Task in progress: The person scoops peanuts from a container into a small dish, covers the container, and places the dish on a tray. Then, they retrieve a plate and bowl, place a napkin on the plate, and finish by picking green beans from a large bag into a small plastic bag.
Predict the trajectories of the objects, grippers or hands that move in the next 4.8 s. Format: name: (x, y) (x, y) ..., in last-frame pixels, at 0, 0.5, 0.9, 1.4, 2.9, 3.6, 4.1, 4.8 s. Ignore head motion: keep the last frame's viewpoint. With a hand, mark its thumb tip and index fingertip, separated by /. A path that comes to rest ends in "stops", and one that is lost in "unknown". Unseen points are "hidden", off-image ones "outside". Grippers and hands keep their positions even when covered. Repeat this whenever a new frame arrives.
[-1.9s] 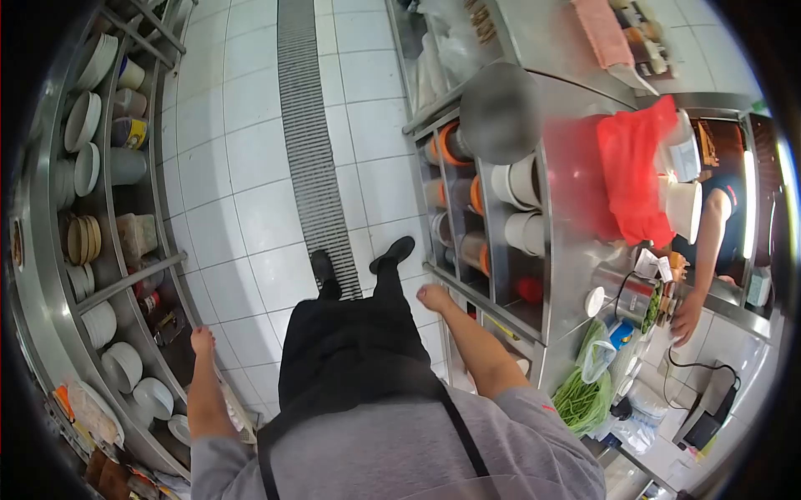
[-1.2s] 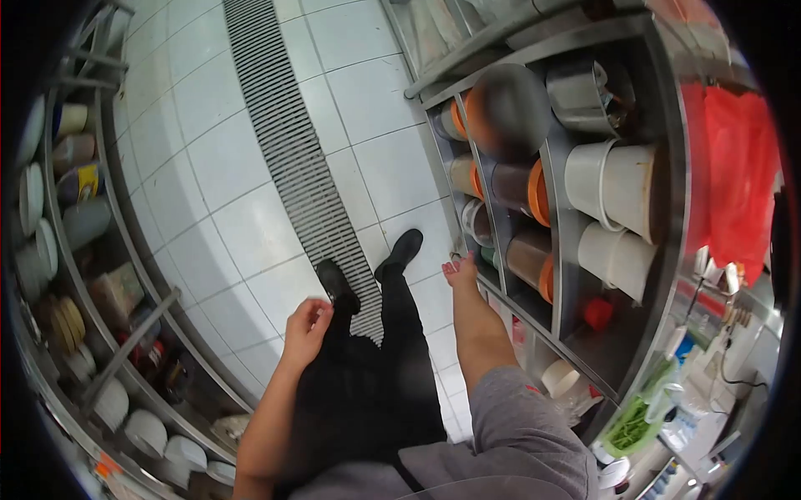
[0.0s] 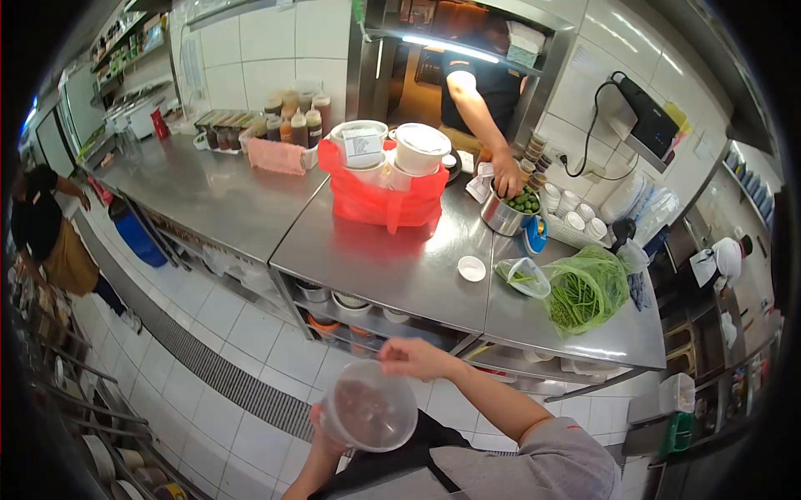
clear plastic tub of peanuts: (368, 407) (411, 323) (417, 286) (411, 268) (423, 258) (413, 260) (361, 272) (205, 245)
clear round plastic lid: (373, 406) (417, 321) (419, 285) (432, 249) (470, 240) stops
small white dish: (471, 269) (471, 269) (471, 269) hidden (430, 243) (417, 244) (384, 223) (299, 186)
left hand: (311, 403)/(354, 385) (366, 301)/(398, 298) (377, 271)/(404, 268) (370, 253)/(394, 249) (386, 240)/(415, 243) (374, 246)/(405, 249) (327, 261)/(356, 252) (188, 243)/(211, 231)
right hand: (381, 372)/(387, 366) (375, 256)/(391, 263) (417, 211)/(426, 224) (457, 194)/(464, 210) (439, 239)/(443, 247) (423, 244)/(429, 249) (390, 228)/(398, 237) (312, 195)/(311, 202)

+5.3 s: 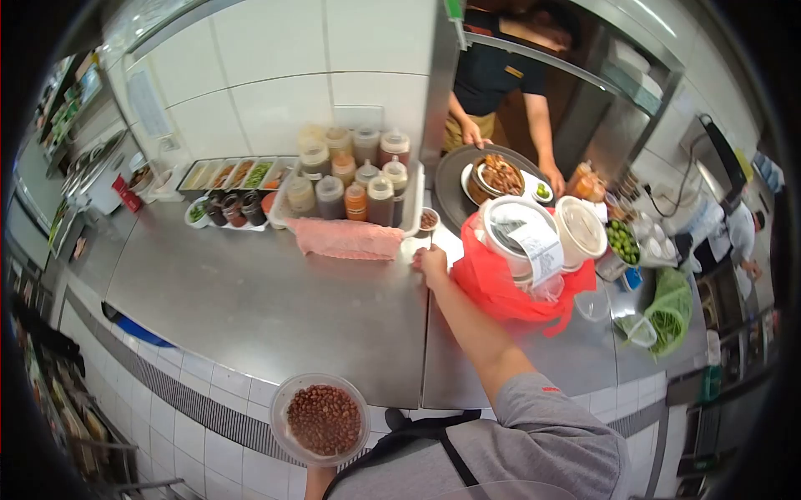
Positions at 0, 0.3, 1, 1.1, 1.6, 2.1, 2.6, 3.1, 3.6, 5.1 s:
clear plastic tub of peanuts: (320, 419) (376, 378) (553, 365) (577, 360) (613, 356) (608, 377) (622, 409) (536, 447) (498, 440) hidden
clear round plastic lid: (592, 302) (592, 302) (592, 302) (608, 307) (614, 353) (598, 377) (615, 412) (531, 442) (494, 437) hidden
left hand: (308, 435)/(335, 421) (352, 391)/(383, 393) unknown
right hand: (420, 248)/(418, 252) (488, 353)/(489, 353) (608, 330)/(610, 325) (627, 326)/(627, 322) (660, 332)/(660, 317) (630, 374)/(637, 341) (649, 401)/(628, 389) (554, 447)/(547, 446) (509, 438)/(508, 445) (609, 433)/(602, 440)

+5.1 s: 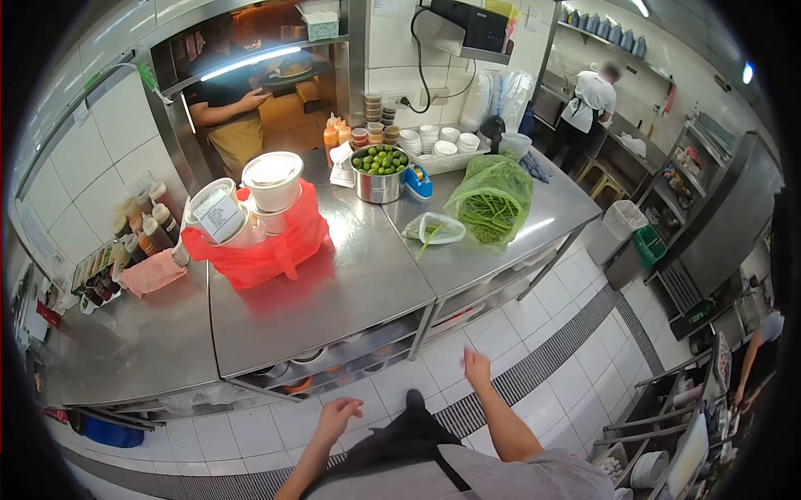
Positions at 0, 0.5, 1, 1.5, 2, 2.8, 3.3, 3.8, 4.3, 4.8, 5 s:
small clear plastic bag of green beans: (434, 230) (429, 226) (438, 229) (438, 229) (438, 229) (429, 217) (432, 201) (464, 211) hidden hidden hidden
left hand: (356, 402)/(360, 399) (432, 264)/(434, 260) (456, 252)/(458, 244) (506, 307)/(510, 309) (530, 306)/(538, 301) (417, 230)/(418, 215) (416, 217)/(418, 201) (500, 245)/(509, 235) (597, 368)/(603, 367) (630, 463)/(628, 464) (632, 473)/(629, 474)
right hand: (464, 351)/(464, 361) (437, 235)/(432, 230) (492, 261)/(490, 249) (529, 351)/(531, 346) (499, 435)/(502, 439) (433, 232)/(432, 232) (439, 217)/(442, 223) (539, 343)/(536, 341) (581, 464)/(580, 461) outside outside

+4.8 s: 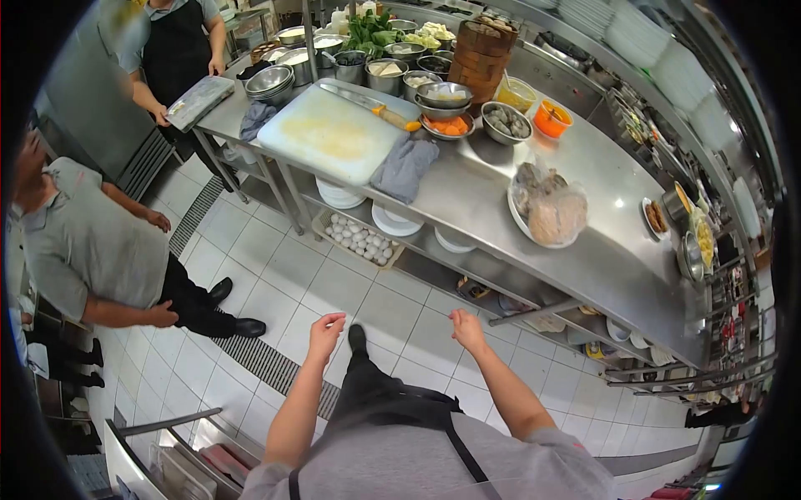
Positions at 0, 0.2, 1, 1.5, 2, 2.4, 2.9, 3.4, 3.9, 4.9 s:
white plate: hidden hidden hidden hidden (333, 253) (332, 257) (339, 252) (264, 276) (222, 300) (276, 128)
white bowl: hidden hidden hidden hidden hidden hidden hidden (356, 253) (291, 168) (333, 103)
left hand: (342, 319)/(344, 315) (353, 264)/(355, 264) unknown
right hand: (451, 313)/(450, 321) (450, 290)/(451, 294) unknown

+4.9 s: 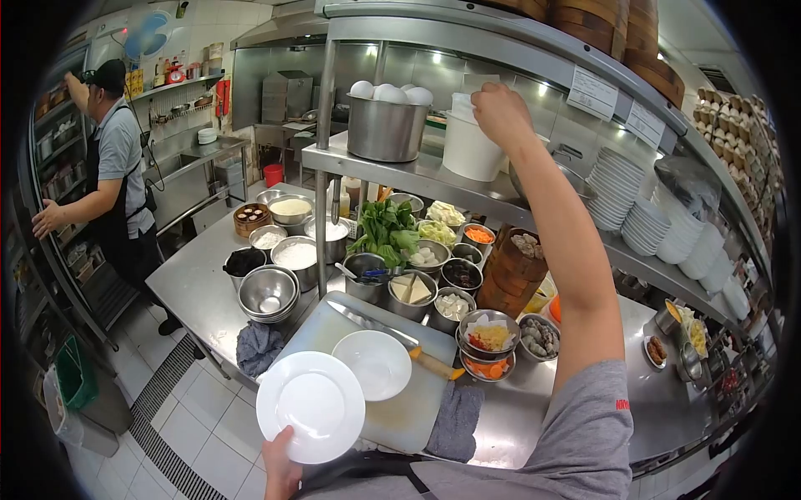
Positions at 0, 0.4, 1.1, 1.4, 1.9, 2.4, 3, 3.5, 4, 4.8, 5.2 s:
white plate: (310, 406) (305, 403) (313, 402) (311, 383) (279, 382) (282, 394) (240, 392) (198, 270) (219, 255) hidden hidden
white bowl: (373, 365) (373, 365) (373, 365) (373, 365) (373, 365) (341, 348) (226, 369) (194, 259) (221, 244) hidden hidden
white paper napkin: (466, 105) (463, 102) (476, 81) (322, 236) (272, 388) (280, 395) hidden hidden hidden hidden hidden
left hand: (289, 429)/(285, 417) (282, 426)/(280, 414) (289, 422)/(287, 411) (279, 395)/(285, 389) (265, 400)/(261, 393) (265, 408)/(264, 404) (205, 392)/(211, 385) (174, 265)/(179, 266) (200, 246)/(205, 249) (278, 490)/(282, 495) unknown
right hand: (484, 109)/(480, 106) (475, 105)/(474, 95) (504, 74)/(512, 78) (349, 283)/(352, 275) (389, 398)/(381, 382) (368, 392)/(357, 382) (257, 390)/(246, 375) (234, 328)/(232, 317) (231, 326)/(235, 315) outside unknown

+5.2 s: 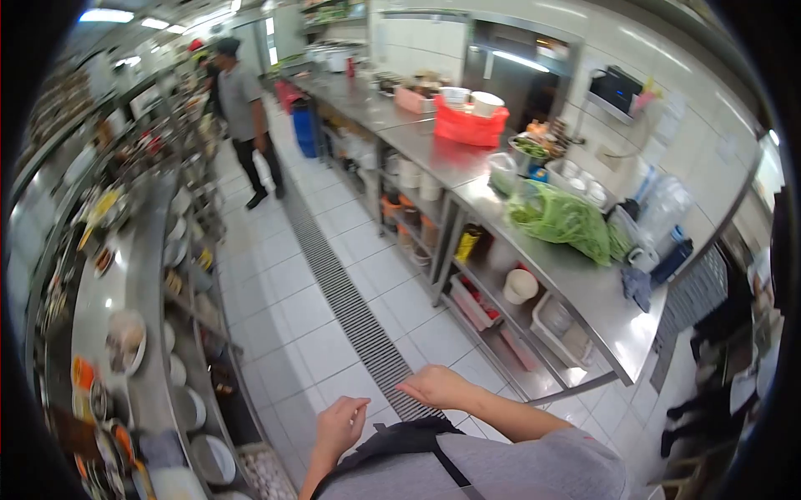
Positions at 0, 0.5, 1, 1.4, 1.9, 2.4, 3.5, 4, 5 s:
single green bean: hidden hidden hidden hidden (537, 188) (525, 184) (453, 159) (400, 164) (365, 102)
left hand: (360, 408)/(363, 400) (398, 293)/(402, 288) (408, 208)/(411, 206) (476, 196)/(479, 195) (523, 192)/(528, 190) (516, 184)/(523, 185) (447, 156)/(448, 157) (395, 165)/(400, 166) (363, 94)/(364, 95)
right hand: (400, 393)/(412, 390) (423, 290)/(424, 289) (479, 222)/(481, 223) (531, 200)/(532, 202) (541, 191)/(544, 188) (527, 185)/(529, 181) (455, 163)/(457, 163) (400, 164)/(399, 167) (369, 110)/(368, 111)

